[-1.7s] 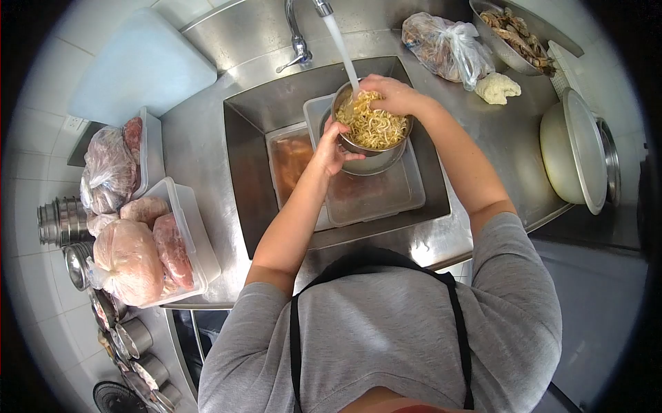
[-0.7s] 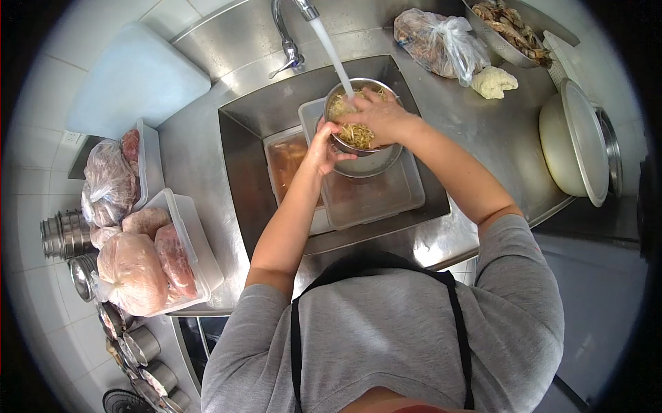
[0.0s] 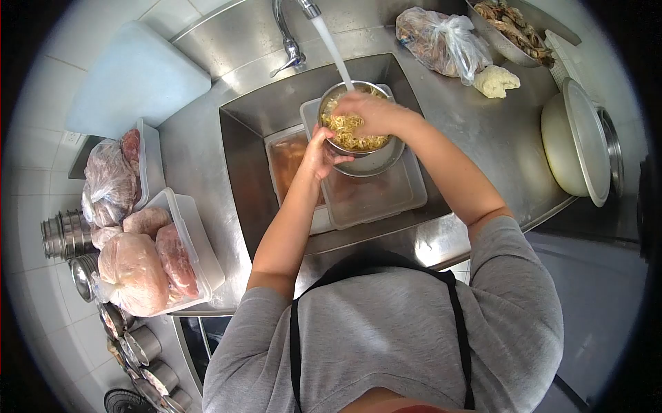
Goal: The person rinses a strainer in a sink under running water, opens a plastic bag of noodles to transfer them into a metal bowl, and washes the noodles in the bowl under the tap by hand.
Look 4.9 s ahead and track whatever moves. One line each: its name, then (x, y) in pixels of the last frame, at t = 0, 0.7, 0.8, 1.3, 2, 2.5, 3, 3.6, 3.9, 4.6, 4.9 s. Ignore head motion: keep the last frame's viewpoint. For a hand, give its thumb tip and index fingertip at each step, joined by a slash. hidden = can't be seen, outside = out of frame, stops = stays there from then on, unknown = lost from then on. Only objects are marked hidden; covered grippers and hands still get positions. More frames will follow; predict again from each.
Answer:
metal bowl of yellow noodles: (356, 118) (347, 118) (346, 116) (358, 114) (326, 146) (262, 184) (243, 188) (221, 191) (209, 194) (190, 210) (181, 228)
left hand: (332, 131)/(339, 124) (323, 134)/(326, 123) (321, 134)/(324, 123) (335, 118)/(323, 110) (300, 152)/(315, 152) (236, 208)/(242, 190) (216, 215)/(217, 193) (198, 229)/(170, 178) (193, 237)/(155, 183) (190, 249)/(132, 207) (191, 266)/(120, 225)
right hand: (358, 124)/(340, 112) (324, 83)/(325, 90) (337, 83)/(341, 87) (387, 116)/(385, 114) (358, 135)/(360, 134) (255, 229)/(226, 212) (239, 235)/(203, 226) unknown

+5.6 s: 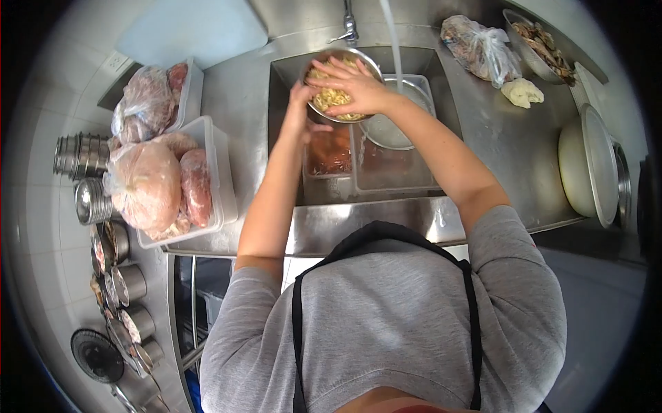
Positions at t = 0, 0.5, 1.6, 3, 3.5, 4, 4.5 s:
metal bowl of yellow noodles: (341, 86) (388, 81) (404, 110) (407, 108) (404, 92) (405, 103) (413, 106)
left hand: (316, 91)/(311, 80) (367, 84)/(373, 88) (406, 110)/(404, 82) (410, 106)/(414, 78) (395, 103)/(370, 96) (388, 110)/(373, 97) (392, 113)/(392, 108)
right hand: (330, 112)/(311, 84) (409, 81)/(416, 78) (423, 106)/(421, 97) (432, 106)/(430, 98) (427, 103)/(424, 97) (396, 115)/(388, 109) (394, 121)/(388, 112)

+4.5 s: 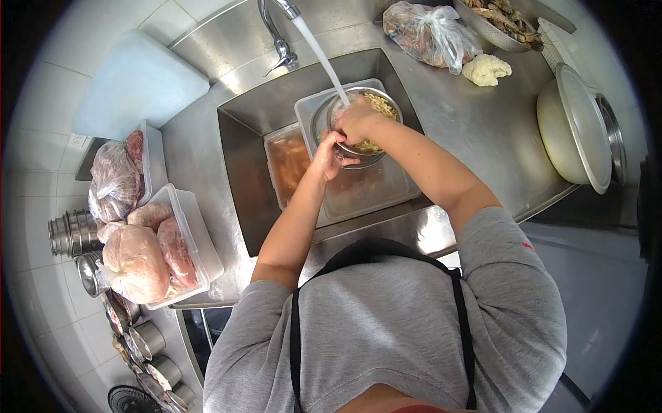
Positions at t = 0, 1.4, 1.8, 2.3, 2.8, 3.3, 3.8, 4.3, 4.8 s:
metal bowl of yellow noodles: (365, 122) (230, 179) (209, 187) (189, 195) (174, 202) (164, 210) (171, 198) (323, 120) (346, 107)
left hand: (343, 137)/(344, 129) (219, 215)/(195, 184) (204, 224)/(169, 193) (190, 234)/(146, 198) (183, 238)/(129, 207) (184, 246)/(120, 216) (195, 238)/(127, 207) (308, 137)/(307, 128) (333, 128)/(328, 116)

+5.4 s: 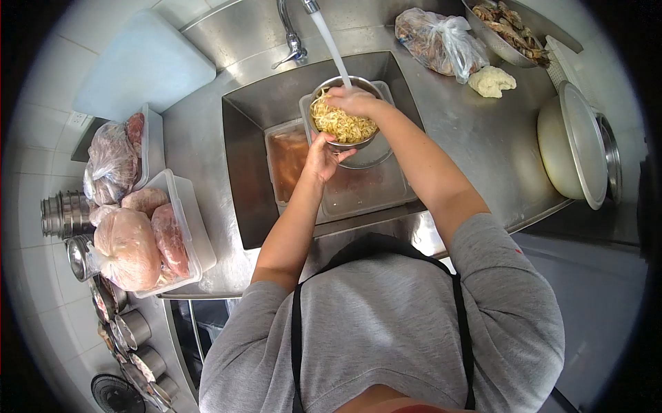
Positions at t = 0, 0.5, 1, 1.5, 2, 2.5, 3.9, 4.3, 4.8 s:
metal bowl of yellow noodles: (345, 112) (355, 109) (359, 106) (359, 107) (353, 105) (358, 107) (350, 110) (339, 108) (279, 148)
left hand: (333, 136)/(336, 123) (337, 129)/(334, 116) (344, 126)/(340, 114) (341, 124)/(342, 115) (338, 123)/(330, 109) (337, 122)/(341, 113) (324, 117)/(336, 115) (316, 121)/(328, 115) (256, 171)/(261, 156)
right hand: (327, 101)/(332, 97) (337, 104)/(341, 94) (353, 116)/(345, 96) (345, 116)/(336, 97) (375, 128)/(356, 98) (377, 99)/(391, 95) (371, 93)/(380, 98) (326, 107)/(335, 89) (259, 160)/(266, 124)

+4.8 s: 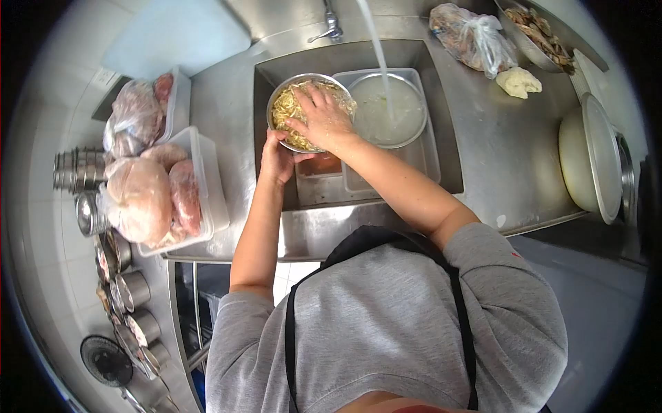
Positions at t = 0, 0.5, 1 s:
metal bowl of yellow noodles: (309, 114) (260, 145) (253, 151)
left hand: (284, 132)/(290, 120) (234, 168)/(225, 145) (227, 170)/(210, 141)
right hand: (288, 122)/(299, 89) (235, 158)/(245, 118) (228, 160)/(248, 118)

